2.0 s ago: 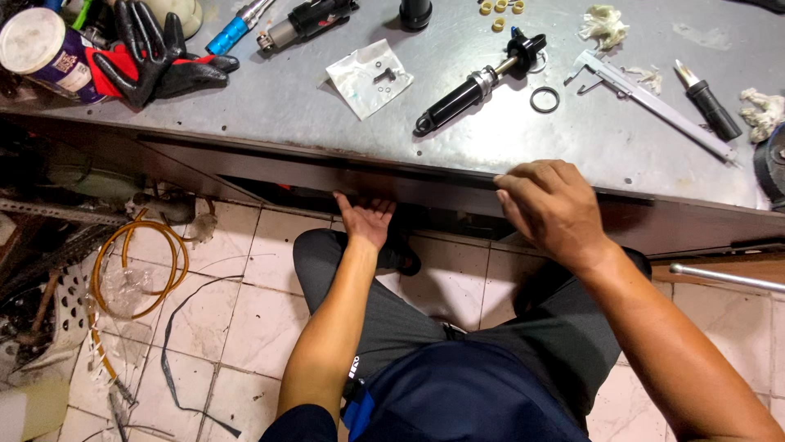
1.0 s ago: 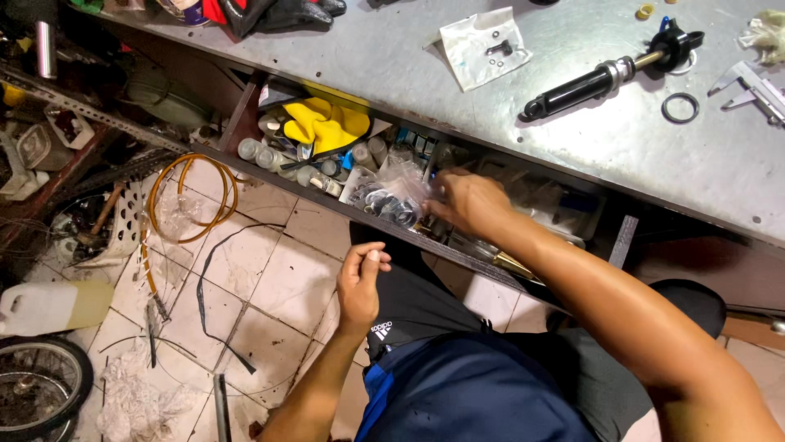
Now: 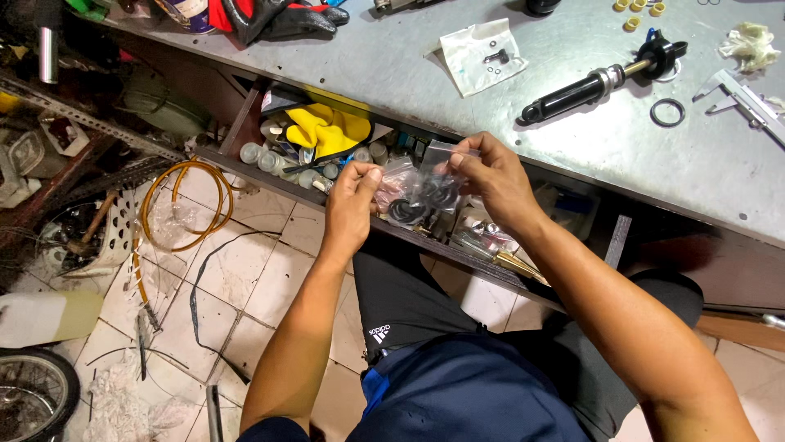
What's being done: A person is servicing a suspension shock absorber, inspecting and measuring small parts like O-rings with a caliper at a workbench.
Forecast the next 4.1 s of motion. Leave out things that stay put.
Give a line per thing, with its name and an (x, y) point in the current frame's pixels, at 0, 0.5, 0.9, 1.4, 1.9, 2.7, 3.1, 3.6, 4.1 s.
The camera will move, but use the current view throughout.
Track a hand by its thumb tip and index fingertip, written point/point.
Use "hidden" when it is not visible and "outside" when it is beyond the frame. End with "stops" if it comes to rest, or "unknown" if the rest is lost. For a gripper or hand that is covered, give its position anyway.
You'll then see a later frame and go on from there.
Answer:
dark workbench drawer: (405, 192) (405, 192) (416, 191) (435, 167) (428, 156) stops
clear zip bag of black O-rings: (442, 178) (447, 208) (556, 190) (701, 172) (702, 148) (708, 169) (709, 176) (702, 168) (690, 127)
clear zip bag of black O-rings: (402, 196) (425, 178) (529, 162) (692, 147) (671, 124) (641, 145) (626, 152) (592, 122) (620, 107)
black shock absorber damper with shaft: (601, 81) (601, 81) (601, 81) (601, 81) (601, 81) (601, 81) (601, 81) (600, 56) (613, 55)
left hand: (376, 172)/(381, 169) (403, 161)/(408, 159) (463, 264)/(460, 232) (503, 188)/(491, 141) (651, 116)/(653, 112) (629, 113)/(653, 88) (631, 124)/(645, 119) (602, 93)/(606, 95) (706, 130)/(674, 128)
right hand: (448, 157)/(451, 152) (444, 182)/(445, 175) (562, 157)/(565, 149) (725, 135)/(729, 130) (722, 108)/(723, 107) (763, 140)/(755, 132) (776, 151)/(768, 152) (764, 155)/(761, 153) (702, 149)/(701, 149)

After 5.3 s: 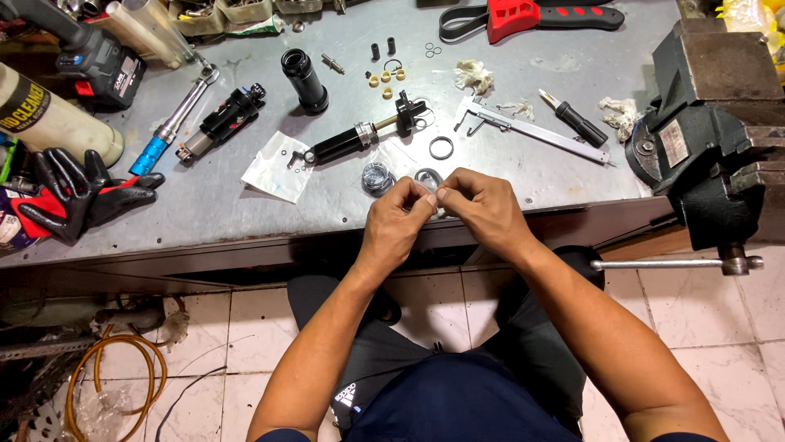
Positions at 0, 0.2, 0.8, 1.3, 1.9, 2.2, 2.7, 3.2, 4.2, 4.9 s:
clear zip bag of black O-rings: (429, 187) (429, 187) (449, 202) (432, 175) (406, 171) (390, 172) (433, 182) stops
black rubber O-ring: (440, 147) (440, 147) (440, 147) (440, 147) (440, 147) (440, 147) (443, 147) (452, 113) (450, 116) (459, 125)
black rubber O-ring: hidden hidden hidden hidden (459, 156) (485, 136) (484, 143) (480, 119) (456, 121) (462, 126)
left hand: (434, 196)/(430, 204) (431, 195)/(431, 204) (440, 201)/(438, 209) (429, 177)/(400, 133) (400, 173)/(398, 161) (381, 175)/(382, 159) (439, 160)/(434, 153) (444, 116)/(442, 117) (436, 111)/(443, 111) (446, 120)/(450, 122)
right hand: (439, 187)/(437, 198) (442, 185)/(442, 195) (460, 199)/(450, 192) (454, 176)/(448, 159) (469, 161)/(468, 159) (488, 142)/(493, 144) (485, 151)/(495, 131) (470, 130)/(487, 98) (448, 141)/(475, 94) (449, 141)/(466, 103)

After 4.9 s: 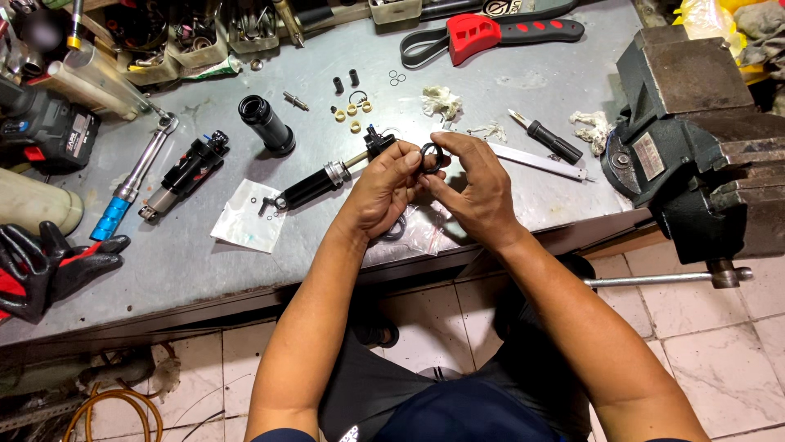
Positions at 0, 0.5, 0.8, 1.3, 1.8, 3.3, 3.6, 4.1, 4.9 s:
black rubber O-ring: (430, 157) (430, 160) (430, 160) (425, 151) (431, 154) (424, 174) stops
black rubber O-ring: (433, 158) (433, 161) (433, 161) (428, 153) (432, 155) (434, 149) (412, 129) (398, 125) (387, 122)
steel vernier caliper: (515, 156) (515, 156) (515, 156) (515, 156) (515, 156) (515, 156) (490, 149) (495, 150) (479, 110)
left hand: (417, 153)/(421, 153) (422, 159)/(426, 159) (423, 163)/(427, 162) (415, 156)/(419, 155) (419, 160)/(422, 158) (425, 153)/(428, 149) (401, 138)/(403, 134) (383, 136)/(389, 132) (377, 134)/(381, 130)
right hand: (421, 176)/(435, 136) (423, 178)/(436, 138) (422, 177)/(434, 138) (427, 177)/(430, 158) (428, 175)/(429, 169) (433, 163)/(439, 158) (488, 154)/(494, 141) (496, 160)/(509, 146) (453, 114)/(472, 91)

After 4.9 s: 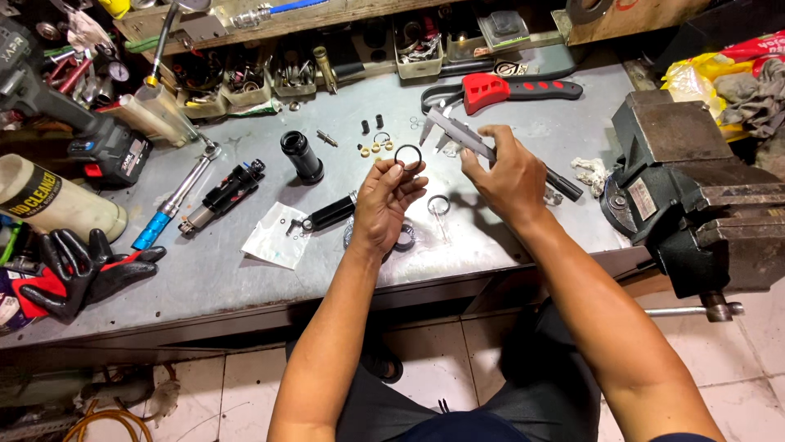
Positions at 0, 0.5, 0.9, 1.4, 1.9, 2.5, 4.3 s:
black rubber O-ring: (407, 157) (406, 118) (407, 104) (418, 108) (414, 110) stops
steel vernier caliper: (488, 151) (487, 126) (478, 101) (460, 119) stops
left hand: (398, 167)/(401, 164) (397, 126)/(399, 127) (399, 113)/(400, 112) (412, 120)/(411, 118) stops
right hand: (466, 153)/(483, 135) (476, 134)/(487, 116) (470, 112)/(483, 92) (454, 130)/(460, 101) stops

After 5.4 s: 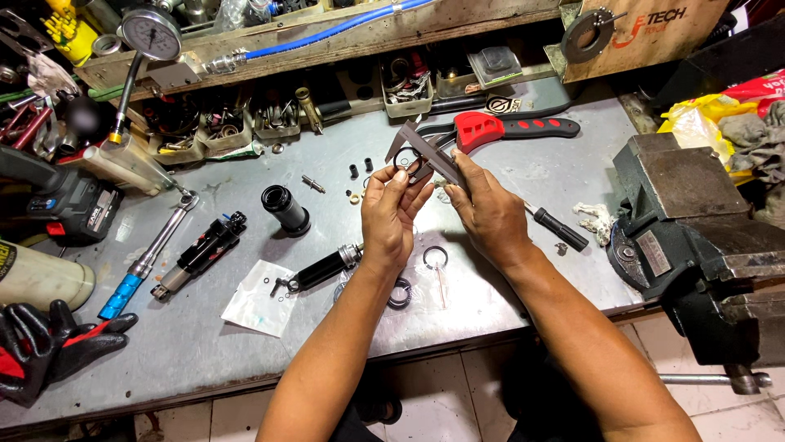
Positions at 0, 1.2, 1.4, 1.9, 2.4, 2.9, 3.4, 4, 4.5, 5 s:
black rubber O-ring: (434, 258) (434, 258) (434, 258) (434, 258) (434, 258) (434, 258) (434, 258) (437, 247) (440, 237) (432, 181)
black rubber O-ring: (407, 161) (407, 161) (407, 161) (407, 160) (408, 160) (407, 160) (407, 163) (496, 258) stops
steel vernier caliper: (454, 173) (453, 174) (452, 174) (452, 174) (453, 174) (453, 174) (456, 171) (553, 166) (516, 183) (481, 175)
left hand: (402, 172)/(400, 169) (402, 173)/(399, 169) (401, 173)/(399, 169) (402, 172)/(399, 169) (401, 172)/(400, 169) (401, 172)/(400, 169) (400, 173)/(397, 171) (480, 240)/(470, 234) (426, 226)/(423, 226) (420, 188)/(411, 161)
right hand: (448, 186)/(452, 153) (449, 187)/(452, 153) (448, 186)/(452, 153) (449, 187)/(453, 153) (450, 186)/(453, 152) (450, 186)/(453, 152) (454, 184)/(458, 149) (544, 182)/(568, 142) (513, 201)/(526, 167) (474, 186)/(482, 155)

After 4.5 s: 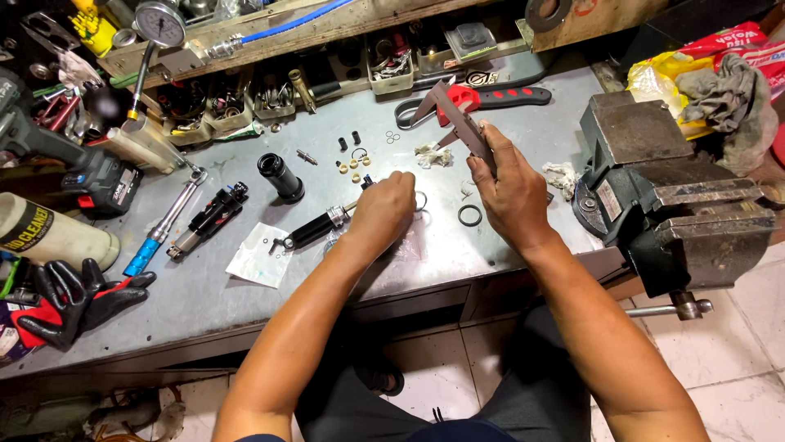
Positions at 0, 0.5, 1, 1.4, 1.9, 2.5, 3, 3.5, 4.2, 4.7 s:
black rubber O-ring: (417, 200) (406, 147) (398, 152) stops
steel vernier caliper: (476, 142) (450, 140) (448, 136) (445, 143) (434, 151) stops
left hand: (406, 192)/(403, 193) (395, 155)/(388, 131) (392, 157)/(391, 140) (384, 149)/(388, 150) (387, 153)/(388, 153) stops
right hand: (473, 159)/(484, 128) (443, 151)/(449, 122) (448, 151)/(455, 123) (442, 155)/(446, 126) (433, 163)/(435, 130) stops

